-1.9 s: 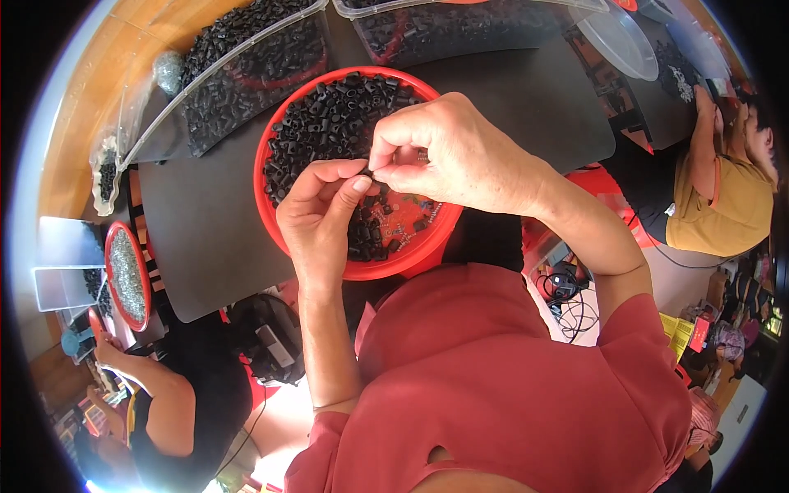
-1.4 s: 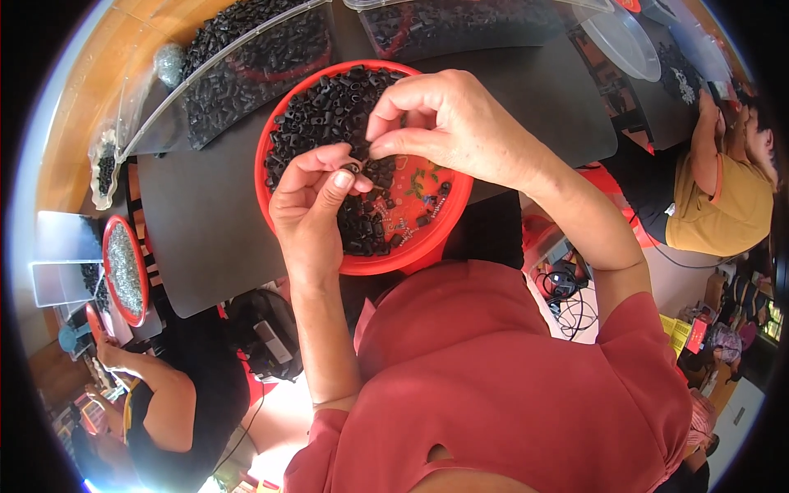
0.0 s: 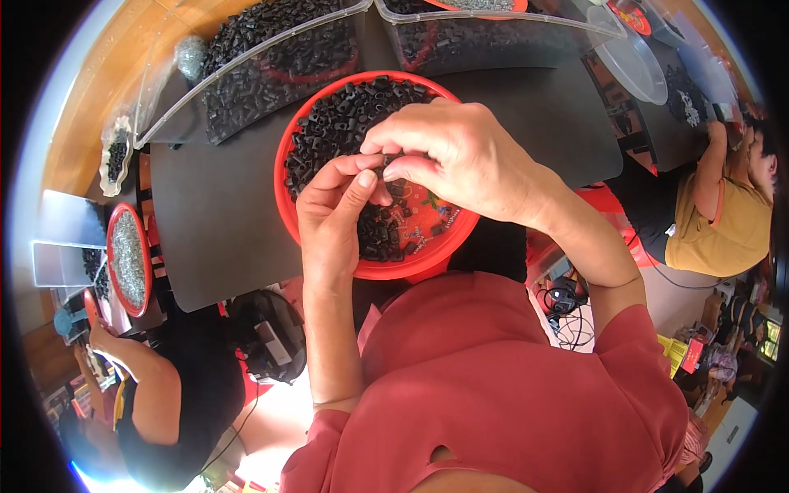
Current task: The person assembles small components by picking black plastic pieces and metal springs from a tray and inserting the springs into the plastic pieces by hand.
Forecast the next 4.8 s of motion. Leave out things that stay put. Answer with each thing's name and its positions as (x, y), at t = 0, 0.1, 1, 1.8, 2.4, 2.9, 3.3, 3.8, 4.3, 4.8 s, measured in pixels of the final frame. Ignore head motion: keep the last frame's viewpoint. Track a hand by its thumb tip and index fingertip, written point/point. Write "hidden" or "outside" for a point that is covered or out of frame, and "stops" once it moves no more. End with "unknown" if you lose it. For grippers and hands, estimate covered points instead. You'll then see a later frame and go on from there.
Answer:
black plastic housing: (377, 170) (378, 171) (371, 179) (376, 174) (393, 179) (404, 191) (324, 126) hidden hidden hidden
left hand: (370, 173)/(374, 159) (371, 173)/(376, 160) (369, 175)/(366, 164) (369, 176)/(367, 167) (388, 181)/(384, 181) (398, 191)/(393, 191) (312, 126)/(301, 125) (377, 126)/(373, 118) (370, 145)/(366, 135) (383, 185)/(385, 166)
right hand: (386, 174)/(377, 156) (388, 175)/(374, 159) (396, 174)/(404, 170) (393, 178)/(401, 175) (411, 178)/(412, 184) (413, 194)/(420, 193) (422, 158)/(428, 162) (461, 149)/(464, 145) (448, 169)/(450, 167) (432, 178)/(438, 174)

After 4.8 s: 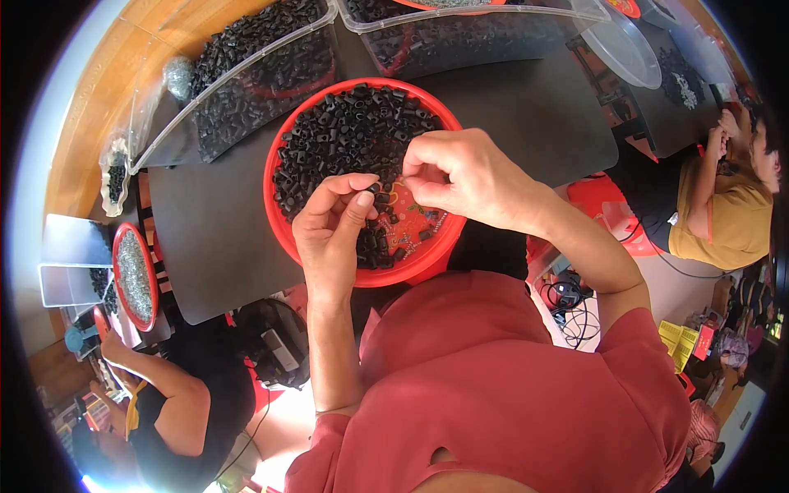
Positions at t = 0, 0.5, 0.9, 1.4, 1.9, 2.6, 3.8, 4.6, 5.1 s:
black plastic housing: (374, 189) (360, 192) (365, 192) (361, 193) (342, 183) (352, 184) (358, 189) (364, 198) (377, 207)
small metal spring: (399, 180) (370, 187) (370, 190) hidden hidden hidden hidden hidden hidden
left hand: (368, 194)/(368, 175) (352, 194)/(355, 175) (363, 199)/(348, 166) (358, 196)/(333, 160) (335, 191)/(337, 175) (346, 191)/(344, 180) (355, 195)/(350, 193) (362, 200)/(358, 198) (373, 207)/(368, 205)
right hand: (416, 183)/(422, 179) (386, 188)/(375, 177) (380, 187)/(356, 154) (373, 197)/(358, 183) (405, 211)/(408, 203) (379, 186)/(374, 178) (372, 186)/(365, 183) (374, 203)/(379, 202) (385, 211)/(392, 213)

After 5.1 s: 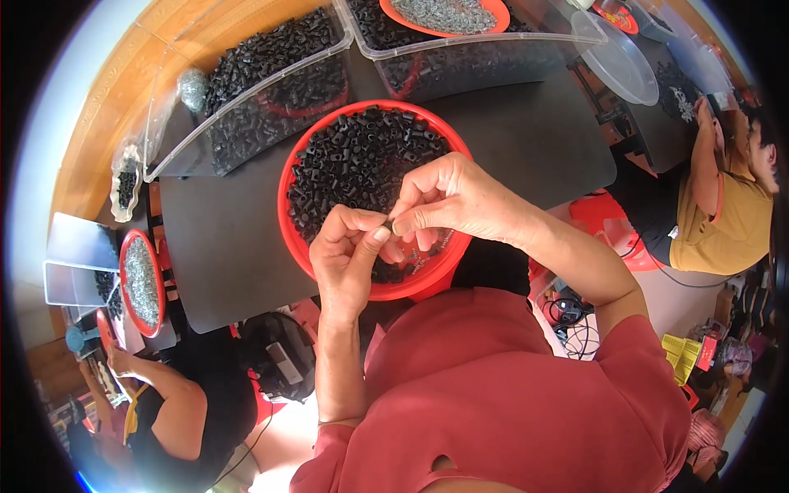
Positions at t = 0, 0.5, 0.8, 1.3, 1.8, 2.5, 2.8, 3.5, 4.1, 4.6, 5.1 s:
black plastic housing: (387, 226) (375, 212) (375, 218) (380, 209) (382, 212) (390, 218) (389, 222) (382, 221) (374, 213) hidden hidden
left hand: (383, 225)/(378, 223) (368, 215)/(366, 211) (368, 215)/(369, 210) (377, 212)/(373, 207) (377, 214)/(372, 204) (382, 219)/(380, 215) (383, 222)/(378, 219) (377, 223)/(375, 223) (363, 215)/(355, 210) (144, 107)/(134, 86) (236, 189)/(243, 165)
right hand: (394, 229)/(401, 231) (389, 210)/(384, 209) (395, 217)/(377, 211) (392, 213)/(385, 204) (399, 211)/(396, 202) (400, 216)/(403, 222) (400, 220)/(407, 223) (398, 226)/(407, 226) (414, 209)/(417, 204) (475, 126)/(483, 133) (466, 114)/(476, 123)

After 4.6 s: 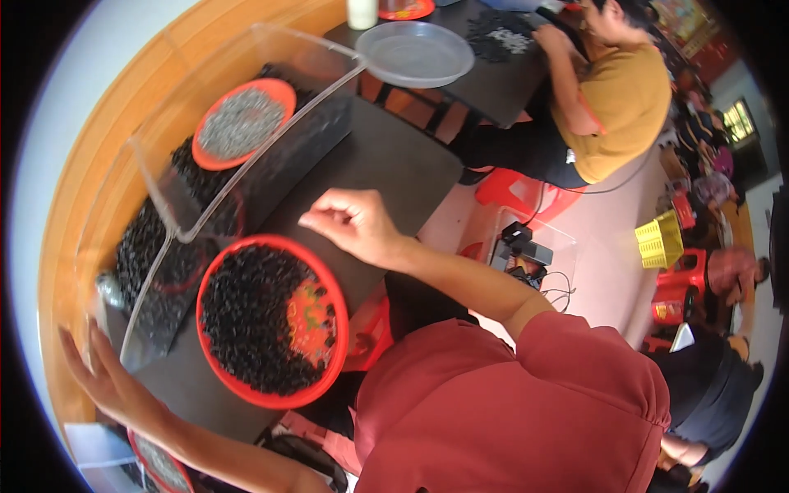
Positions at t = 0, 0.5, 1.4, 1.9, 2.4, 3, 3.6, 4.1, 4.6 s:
left hand: (85, 342)/(71, 325) (170, 371)/(166, 350) (214, 393)/(218, 377) (198, 453)/(203, 440) (268, 399)/(273, 392) (271, 393)/(273, 386) (274, 347)/(269, 344) (282, 336)/(275, 326) (282, 348)/(274, 338)
right hand: (304, 222)/(317, 221) (294, 215)/(309, 214) (291, 206)/(306, 203) (309, 198)/(319, 195) (284, 262)/(272, 256) (294, 277)/(288, 274) (317, 294)/(320, 288) (305, 289)/(300, 284) (291, 323)/(271, 318)

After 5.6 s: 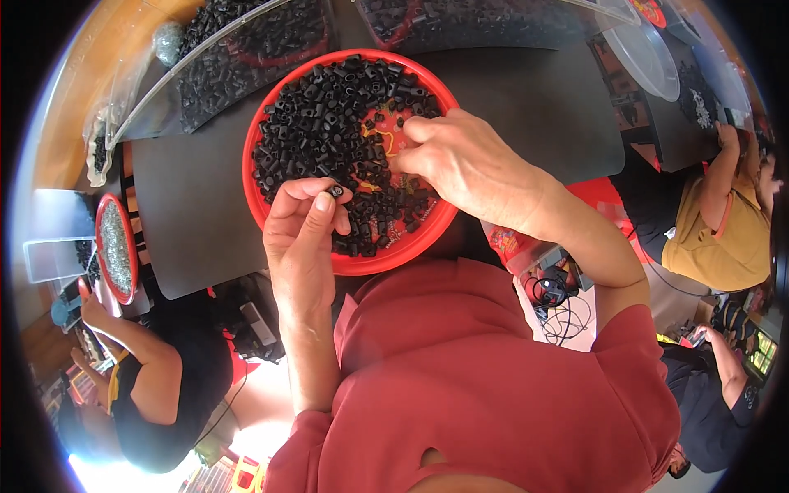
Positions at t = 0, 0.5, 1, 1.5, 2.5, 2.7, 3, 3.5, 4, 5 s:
black plastic housing: (335, 191) (352, 193) (363, 196) (375, 199) (397, 200) (321, 150) hidden hidden hidden hidden
black plastic housing: hidden hidden hidden hidden hidden hidden hidden hidden (378, 179) (345, 206)
small metal spring: (338, 191) (354, 193) hidden hidden hidden hidden hidden hidden hidden hidden
left hand: (323, 196)/(325, 184) (342, 197)/(343, 184) (356, 201)/(354, 189) (369, 204)/(367, 197) (388, 205)/(385, 200) (310, 150)/(307, 153) (129, 55)/(123, 37) (361, 181)/(360, 171) (375, 185)/(367, 164) (337, 213)/(335, 194)
right hand: (417, 169)/(422, 170) (383, 198)/(396, 180) (378, 199)/(376, 183) (393, 199)/(395, 194) (403, 202)/(405, 201) (400, 175)/(400, 174) (417, 156)/(418, 150) (413, 189)/(416, 188) (396, 178)/(405, 169) (428, 163)/(428, 163)

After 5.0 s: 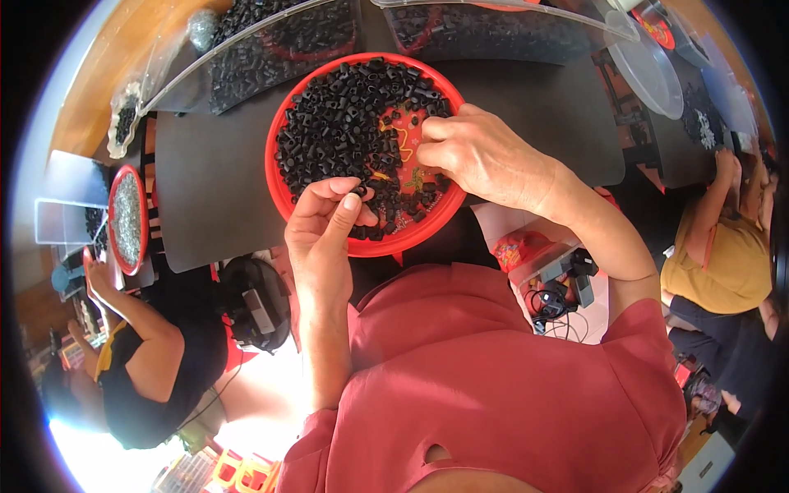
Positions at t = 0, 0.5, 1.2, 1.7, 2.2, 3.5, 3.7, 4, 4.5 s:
small metal spring: hidden hidden hidden (377, 187) hidden (357, 187) (357, 186) (362, 184) hidden
left hand: (351, 197)/(351, 179) (344, 200)/(346, 180) (344, 200)/(345, 180) (349, 199)/(347, 183) (363, 205)/(364, 192) (344, 192)/(347, 177) (345, 191)/(347, 175) (350, 189)/(351, 172) (366, 190)/(363, 177)
right hand: (438, 161)/(438, 161) (430, 162)/(433, 162) (426, 167)/(423, 165) (393, 195)/(396, 182) (371, 200)/(361, 169) (445, 178)/(450, 182) (431, 172)/(435, 167) (427, 170)/(429, 162) (390, 186)/(379, 177)

